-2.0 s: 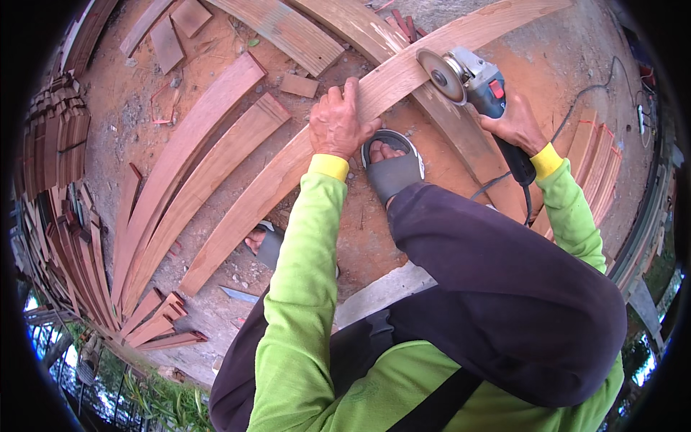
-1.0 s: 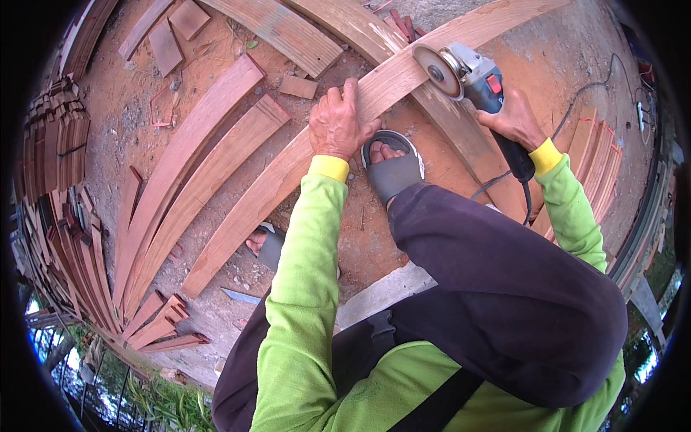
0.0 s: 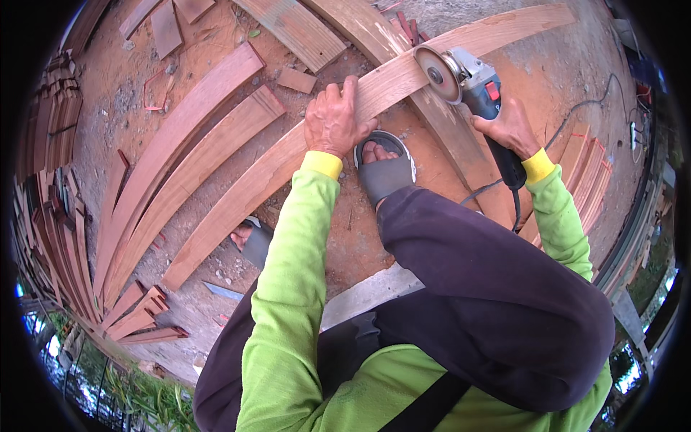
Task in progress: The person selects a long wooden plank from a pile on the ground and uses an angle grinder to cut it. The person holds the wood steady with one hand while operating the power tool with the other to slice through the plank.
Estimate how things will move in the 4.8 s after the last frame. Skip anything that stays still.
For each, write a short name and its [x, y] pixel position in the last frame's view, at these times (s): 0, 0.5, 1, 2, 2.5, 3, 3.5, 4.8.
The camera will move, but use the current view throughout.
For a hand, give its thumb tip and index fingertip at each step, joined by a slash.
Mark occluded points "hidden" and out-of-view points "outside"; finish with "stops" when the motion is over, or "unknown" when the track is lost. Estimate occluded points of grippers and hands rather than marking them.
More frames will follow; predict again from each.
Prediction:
angle grinder: [483, 98] [482, 97] [480, 95] [480, 92] [479, 89] [477, 88] [473, 80] [545, 89]
long wooden plank: [329, 122] [330, 121] [329, 122] [330, 121] [330, 121] [296, 151] [296, 149] [294, 144]
left hand: [369, 122]/[351, 79] [371, 122]/[351, 80] [368, 122]/[351, 80] [371, 122]/[350, 80] [371, 121]/[352, 80] [371, 122]/[351, 80] [371, 122]/[351, 80] [402, 104]/[371, 60]
right hand: [475, 116]/[487, 92] [474, 114]/[487, 92] [476, 115]/[488, 93] [475, 110]/[487, 89] [474, 110]/[486, 90] [473, 106]/[484, 91] [468, 96]/[479, 78] [530, 86]/[539, 85]

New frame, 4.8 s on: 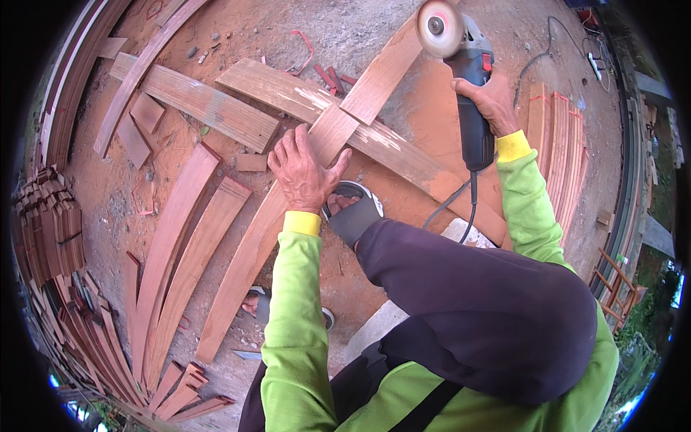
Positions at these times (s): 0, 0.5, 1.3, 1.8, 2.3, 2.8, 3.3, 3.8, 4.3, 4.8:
angle grinder: [471, 76] [492, 100] [472, 98] [466, 101] [464, 104] [460, 103] [451, 109] [451, 112] [449, 108] [446, 110]
long wooden plank: [270, 216] [284, 200] [284, 200] [284, 200] [283, 187] [292, 163] [298, 162] [307, 157] stops
medium-length pale wooden plank: [391, 63] [415, 22] [225, 21] [179, 94] stops
left hand: [346, 151]/[303, 124] [373, 111]/[348, 73] [194, 131]/[166, 120] [274, 210]/[239, 183] [293, 208]/[265, 177] [325, 158]/[292, 128] [325, 157]/[296, 132] [323, 170]/[296, 145] [329, 166]/[300, 147] [326, 164]/[300, 149]
right hand: [454, 81]/[466, 74] [484, 95]/[487, 96] [460, 100]/[462, 101] [453, 101]/[457, 102] [452, 104]/[457, 107] [448, 110]/[454, 106] [439, 118]/[448, 108] [438, 125]/[448, 111] [442, 127]/[452, 101] [445, 131]/[449, 96]

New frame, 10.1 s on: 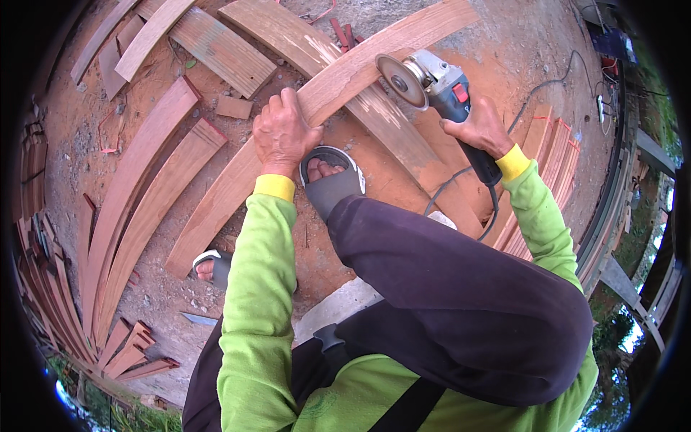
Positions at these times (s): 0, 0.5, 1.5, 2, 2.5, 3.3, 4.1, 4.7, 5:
angle grinder: [451, 100] [451, 97] [451, 95] [450, 96] [449, 94] [447, 91] [447, 89] stops

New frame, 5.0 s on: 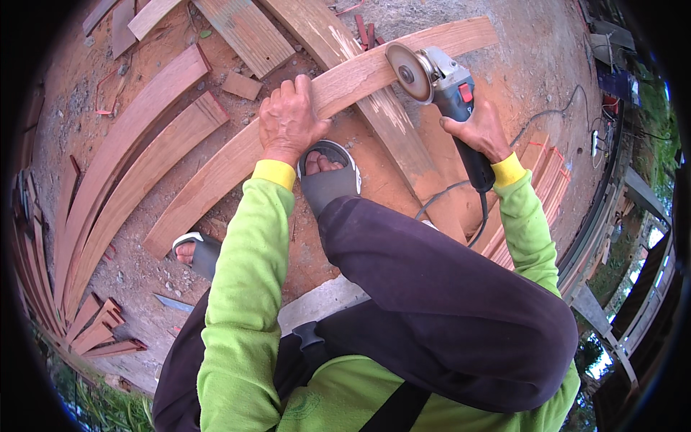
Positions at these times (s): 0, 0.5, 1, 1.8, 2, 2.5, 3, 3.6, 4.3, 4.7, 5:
angle grinder: [455, 100] [455, 99] [455, 97] [454, 94] [454, 93] [453, 93] [453, 92] [452, 91] [451, 89] [449, 87] [445, 85]
long wooden plank: [303, 104] [303, 103] [299, 105] [296, 107] [295, 107] [295, 108] [295, 108] [294, 108] [258, 140] stops
right hand: [445, 119]/[458, 99] [445, 116]/[458, 96] [445, 116]/[457, 94] [442, 112]/[459, 91] [441, 112]/[458, 92] [441, 111]/[459, 92] [441, 111]/[457, 90] [440, 111]/[459, 90] [441, 108]/[454, 88] [441, 107]/[454, 86] [438, 104]/[451, 85]

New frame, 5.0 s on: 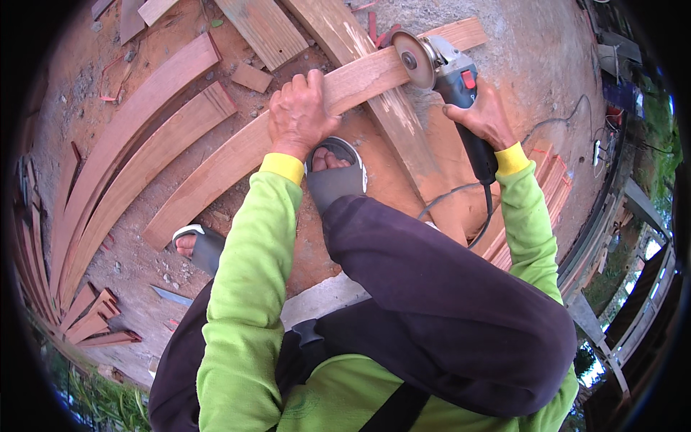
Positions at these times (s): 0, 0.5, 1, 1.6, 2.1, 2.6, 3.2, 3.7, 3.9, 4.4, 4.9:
angle grinder: [457, 87] [484, 93] [509, 107] [517, 114] [514, 117] [512, 120] [514, 124] [516, 121] [516, 124] [509, 113] [512, 90]
long wooden plank: [268, 132] [272, 138] [263, 95] outside outside outside outside stops
short wooden offcut: [458, 36] [458, 36] [458, 36] [458, 36] [458, 36] [458, 36] [458, 36] [446, 40] [412, 19] [148, 119] [121, 300]
left hand: [329, 112]/[315, 85] [324, 123]/[309, 86] [288, 117]/[271, 62] outside [147, 53]/[130, 33] [196, 19]/[155, 3] [370, 47]/[358, 15] [415, 74]/[404, 41] [406, 57]/[380, 18] [176, 141]/[150, 105] [163, 323]/[149, 330]
right hand: [449, 106]/[462, 88] [470, 105]/[489, 93] [494, 113]/[506, 110] [504, 115]/[510, 115] [501, 116]/[509, 120] [499, 123]/[508, 122] [499, 125]/[506, 127] [505, 116]/[512, 115] [510, 116]/[515, 113] [500, 106]/[506, 105] [499, 86]/[511, 84]

